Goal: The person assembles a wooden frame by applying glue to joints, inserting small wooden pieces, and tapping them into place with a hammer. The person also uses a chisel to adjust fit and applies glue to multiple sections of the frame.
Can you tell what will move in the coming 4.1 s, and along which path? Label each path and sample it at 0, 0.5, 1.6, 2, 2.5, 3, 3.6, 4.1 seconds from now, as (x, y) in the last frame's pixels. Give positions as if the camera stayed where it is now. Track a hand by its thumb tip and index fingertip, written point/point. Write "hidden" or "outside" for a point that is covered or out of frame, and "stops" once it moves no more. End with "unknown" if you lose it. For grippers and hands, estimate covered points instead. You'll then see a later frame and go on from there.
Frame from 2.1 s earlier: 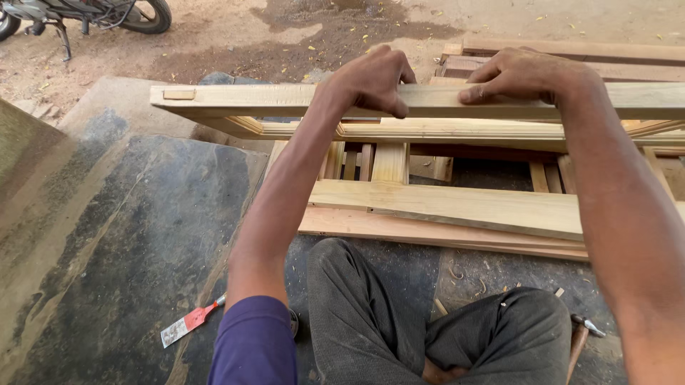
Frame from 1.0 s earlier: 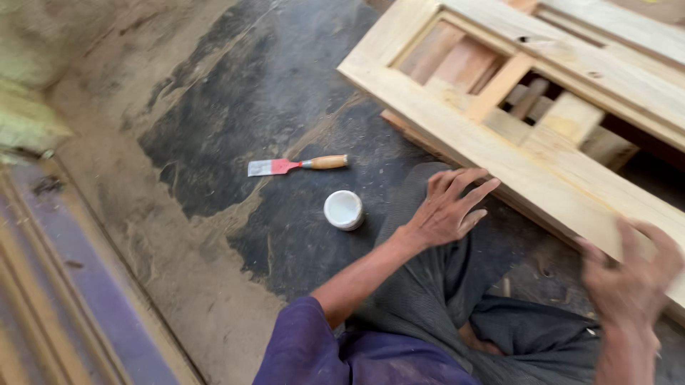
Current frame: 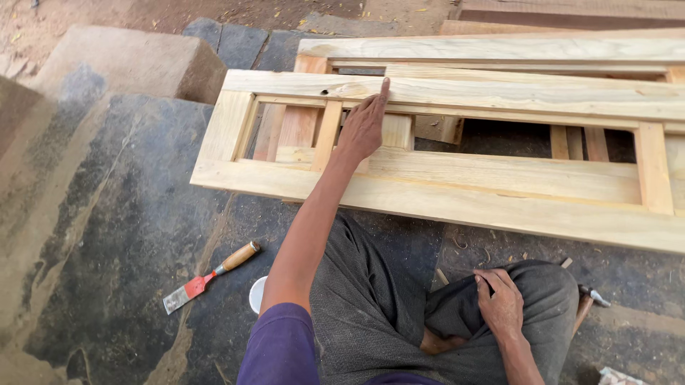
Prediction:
wooden-handled hammer: (582, 310) (587, 317) (466, 195) (436, 110) (417, 107) (421, 82) (436, 82) (401, 115)
left hand: (367, 120)/(385, 77) (344, 157)/(340, 135) (330, 200)/(330, 187) (357, 207)/(339, 186) (371, 226)/(346, 182) stops
right hand: (478, 276)/(475, 269) (590, 332)/(599, 332) (475, 238)/(491, 222) (460, 157)/(472, 120) (449, 145)/(453, 118) (448, 133)/(459, 102) (449, 125)/(456, 94) (434, 147)/(424, 114)

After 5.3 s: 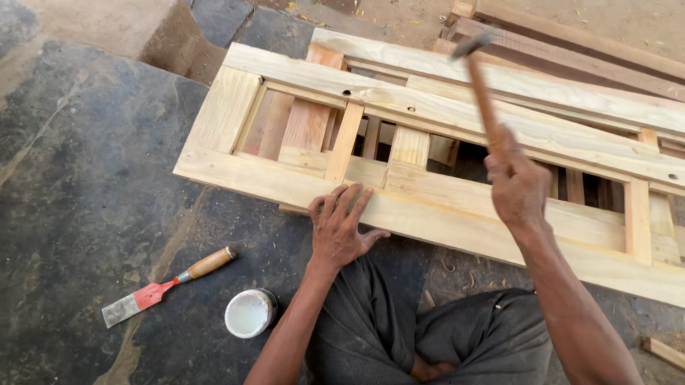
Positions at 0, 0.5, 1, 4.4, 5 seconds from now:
wooden-handled hammer: (484, 105) (477, 102) (490, 95) (602, 315) (602, 315)
left hand: (390, 235)/(370, 190) (389, 235)/(370, 188) (390, 230)/(370, 185) (400, 200)/(388, 181) (420, 210)/(411, 198)
right hand: (496, 154)/(508, 124) (491, 152)/(502, 120) (493, 144)/(513, 108) unknown

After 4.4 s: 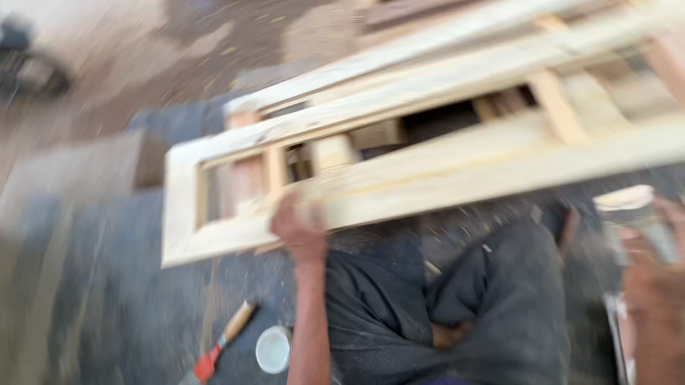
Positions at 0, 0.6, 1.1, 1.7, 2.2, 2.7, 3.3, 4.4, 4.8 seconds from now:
flat metal putty scraper: hidden (302, 114) (300, 107) (321, 92) (336, 80) (300, 95) (257, 112) (268, 117) (301, 115)
left hand: (313, 205)/(296, 196) (319, 207)/(312, 200) (321, 203)/(315, 197) stops

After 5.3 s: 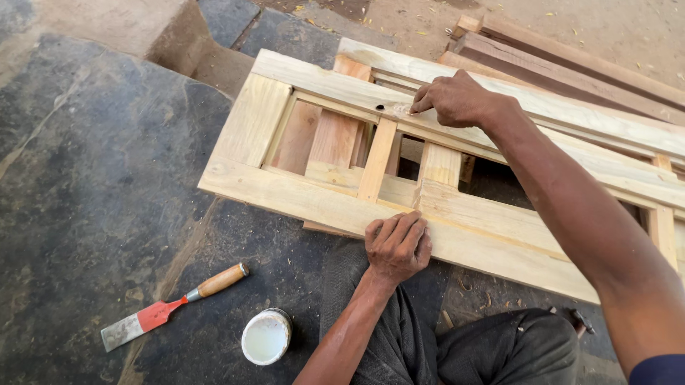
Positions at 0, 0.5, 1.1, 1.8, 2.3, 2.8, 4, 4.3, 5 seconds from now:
flat metal putty scraper: (417, 109) (529, 156) outside (680, 210) outside outside outside outside outside
left hand: (423, 232)/(422, 226) (423, 230)/(420, 224) (424, 219)/(415, 213) (515, 141)/(483, 135) (500, 138)/(469, 134) (494, 136)/(464, 133) (533, 146)/(512, 141) (533, 147)/(511, 142) (537, 145)/(516, 142)
right hand: (449, 105)/(416, 119) (537, 170)/(525, 149) outside (668, 225)/(684, 195) outside outside outside outside outside

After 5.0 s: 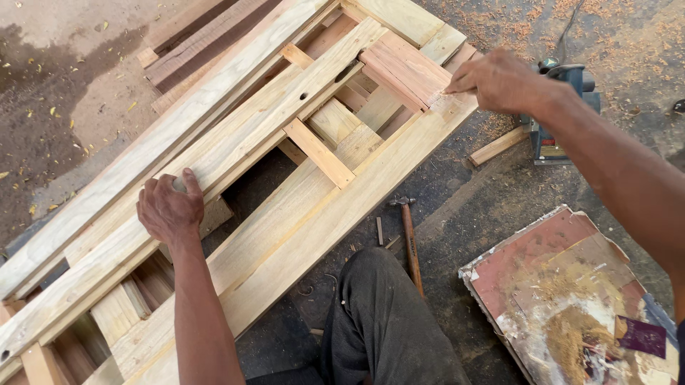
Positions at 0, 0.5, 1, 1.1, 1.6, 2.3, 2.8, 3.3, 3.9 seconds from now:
flat metal putty scraper: (452, 90) (447, 91) (459, 98) (465, 88) (443, 98) (452, 113) (463, 85) (458, 87) (440, 90)
right hand: (476, 82)/(449, 89) (471, 81)/(449, 94) (484, 84)/(462, 98) (485, 77)/(462, 90) (469, 93)/(444, 107) (480, 99)/(449, 112) (497, 78)/(469, 87) (487, 80)/(457, 90) (467, 84)/(442, 92)

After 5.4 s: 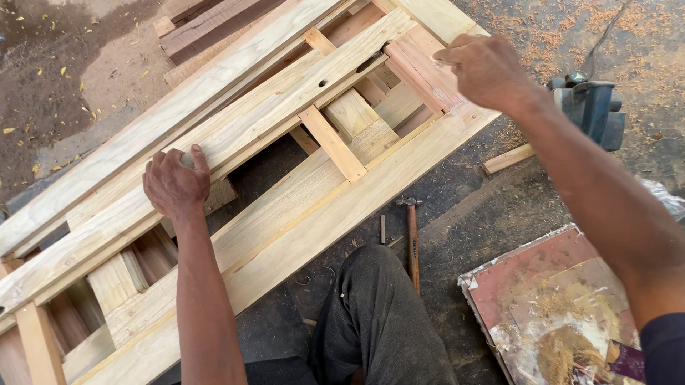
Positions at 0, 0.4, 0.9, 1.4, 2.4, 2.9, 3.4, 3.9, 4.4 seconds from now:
flat metal putty scraper: (445, 62) (433, 68) (437, 79) (413, 42) (411, 19) (442, 46) (463, 60) (444, 55) (425, 25)
right hand: (458, 75)/(439, 76) (439, 72)/(424, 75) (446, 71)/(427, 77) (427, 49)/(407, 54) (422, 24)/(401, 28) (445, 37)/(426, 43) (485, 45)/(451, 57) (480, 46)/(439, 57) (457, 18)/(428, 25)

